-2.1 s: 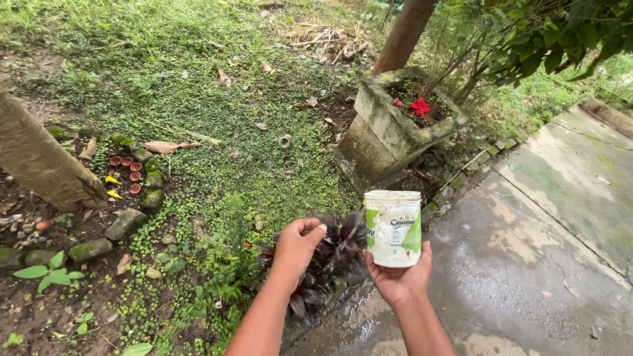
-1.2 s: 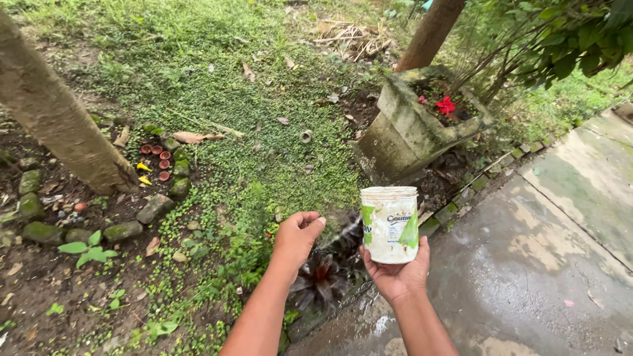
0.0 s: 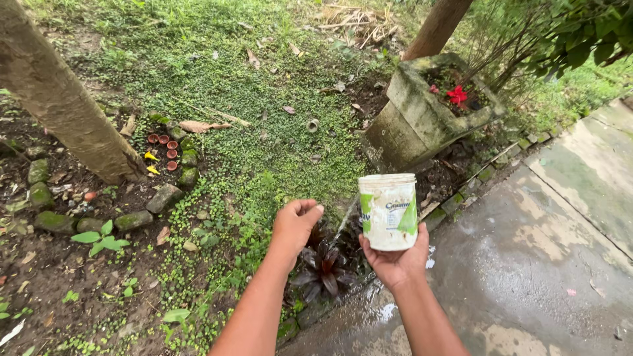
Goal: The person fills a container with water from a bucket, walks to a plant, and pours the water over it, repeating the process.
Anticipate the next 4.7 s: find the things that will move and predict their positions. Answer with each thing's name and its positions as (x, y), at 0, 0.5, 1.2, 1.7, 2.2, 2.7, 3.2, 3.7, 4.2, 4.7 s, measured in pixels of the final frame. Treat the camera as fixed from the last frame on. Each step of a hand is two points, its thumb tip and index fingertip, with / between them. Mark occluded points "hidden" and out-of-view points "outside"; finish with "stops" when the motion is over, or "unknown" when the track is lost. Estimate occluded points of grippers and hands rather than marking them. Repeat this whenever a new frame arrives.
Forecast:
white plastic container with green label: (389, 212) (389, 214) (390, 215) (392, 216) (391, 215) (389, 216) (386, 214) (380, 214) (371, 213) (364, 215)
left hand: (321, 209)/(316, 206) (310, 208)/(307, 205) (310, 205)/(305, 200) (311, 208)/(306, 204) (313, 209)/(308, 205) (313, 209)/(308, 205) (314, 208)/(309, 205) (312, 212)/(306, 208) (298, 216)/(292, 213) (287, 216)/(283, 212)
right hand: (422, 227)/(387, 214) (425, 228)/(389, 215) (427, 229)/(391, 216) (429, 229)/(393, 218) (430, 228)/(392, 218) (427, 228)/(390, 218) (424, 226)/(388, 218) (418, 221)/(381, 215) (410, 221)/(373, 214) (401, 223)/(366, 214)

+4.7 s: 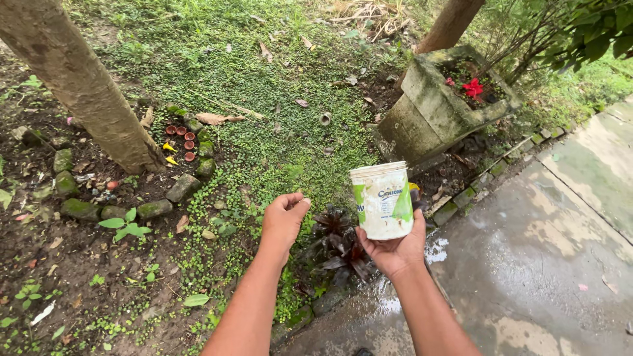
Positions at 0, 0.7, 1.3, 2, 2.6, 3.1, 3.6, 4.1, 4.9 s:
white plastic container with green label: (382, 201) (394, 208) (405, 206) (405, 205) (405, 210) (401, 210) (400, 210) (400, 206) (422, 207)
left hand: (307, 201)/(302, 197) (323, 203)/(318, 200) (337, 217)/(329, 214) (336, 225)/(327, 221) (333, 222)/(326, 218) (324, 217)/(318, 213) (319, 215)/(313, 212) (321, 212)/(315, 208) (330, 214)/(324, 209)
right hand: (419, 209)/(384, 200) (432, 220)/(395, 210) (444, 212)/(408, 207) (445, 210)/(409, 207) (445, 217)/(408, 212) (439, 219)/(402, 212) (437, 221)/(400, 212) (437, 217)/(401, 209) (461, 218)/(422, 209)

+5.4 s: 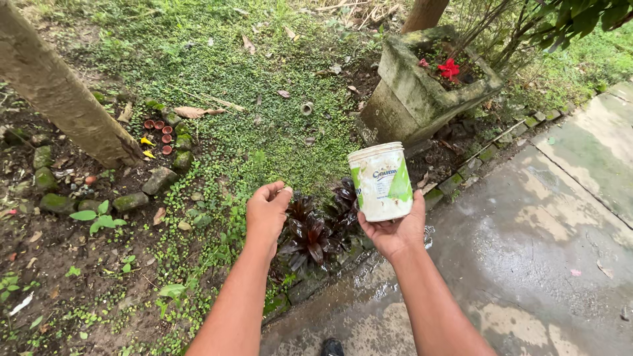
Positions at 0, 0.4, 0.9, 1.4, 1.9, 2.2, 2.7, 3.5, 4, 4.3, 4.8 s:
white plastic container with green label: (381, 182) (380, 181) (378, 181) (378, 181) (376, 180) (376, 180) (373, 179) (361, 180) (355, 181) (356, 180) (362, 178)
left hand: (288, 190)/(283, 185) (291, 190)/(286, 185) (293, 190)/(288, 186) (294, 193)/(290, 189) (292, 195)/(287, 191) (292, 194)/(286, 191) (291, 194)/(286, 190) (289, 199)/(284, 195) stops
right hand: (420, 193)/(386, 187) (420, 191)/(385, 186) (419, 191)/(384, 187) (418, 190)/(383, 187) (416, 187)/(382, 184) (417, 187)/(382, 185) (414, 186)/(380, 183) (402, 183)/(368, 183) (397, 182)/(362, 185) (396, 181)/(362, 183) (402, 183)/(368, 182)

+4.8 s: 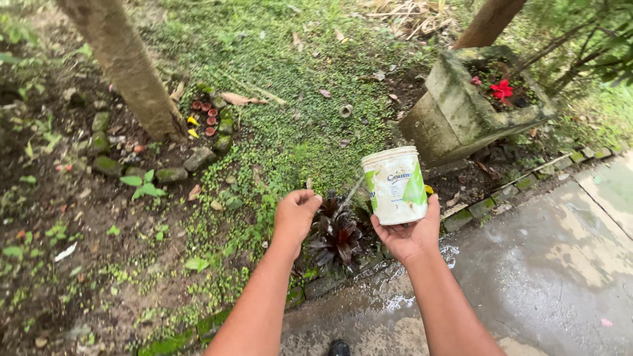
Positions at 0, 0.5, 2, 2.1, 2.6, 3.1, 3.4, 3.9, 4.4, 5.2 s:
white plastic container with green label: (395, 186) (405, 189) (408, 185) (408, 185) (408, 185) (409, 183) (407, 183) (404, 180) (402, 179) (399, 178)
left hand: (318, 196)/(314, 193) (336, 195)/(331, 193) (348, 199)/(345, 200) (348, 200)/(345, 199) (344, 201)/(341, 200) (343, 201)/(340, 200) (342, 199)/(339, 199) (341, 197)/(339, 196) stops
right hand: (436, 196)/(401, 190) (446, 197)/(412, 191) (449, 186)/(415, 189) (450, 186)/(415, 189) (451, 185)/(414, 188) (452, 185)/(416, 188) (451, 184)/(415, 187) (446, 180)/(412, 184) (442, 177)/(409, 183) (441, 175)/(408, 184)

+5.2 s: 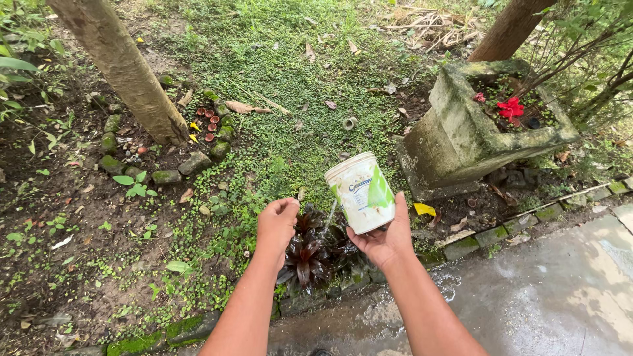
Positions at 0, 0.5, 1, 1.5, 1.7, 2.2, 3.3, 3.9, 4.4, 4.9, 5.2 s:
white plastic container with green label: (361, 193) (360, 191) (360, 191) (352, 193) (348, 198) (349, 206) (392, 207) (396, 206) (376, 204) (368, 202) (365, 203)
left hand: (297, 204)/(297, 203) (295, 202)/(296, 201) (293, 204)/(295, 203) (290, 207)/(291, 207) (287, 212)/(287, 211) (289, 219)/(290, 219) (315, 211)/(311, 204) (312, 210)/(304, 202) (300, 213)/(292, 205) (293, 212)/(286, 205) (291, 214)/(285, 207)
right hand: (402, 194)/(372, 199) (401, 192)/(371, 198) (400, 191)/(372, 198) (392, 192)/(364, 200) (388, 194)/(359, 202) (389, 204)/(359, 211) (433, 212)/(407, 213) (436, 212)/(411, 213) (415, 208)/(391, 212) (408, 203)/(383, 208) (403, 204)/(378, 209)

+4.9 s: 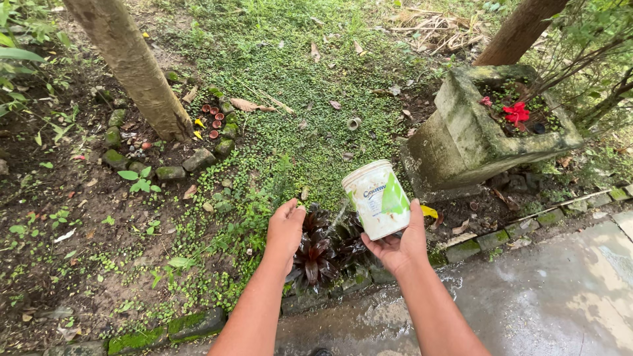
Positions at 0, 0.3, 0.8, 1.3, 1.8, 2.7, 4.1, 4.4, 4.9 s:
right hand: (416, 202)/(391, 207) (412, 203)/(386, 207) (409, 204)/(383, 209) (410, 206)/(384, 211) (412, 206)/(385, 210) (409, 204)/(387, 210) (405, 202)/(384, 210) stops

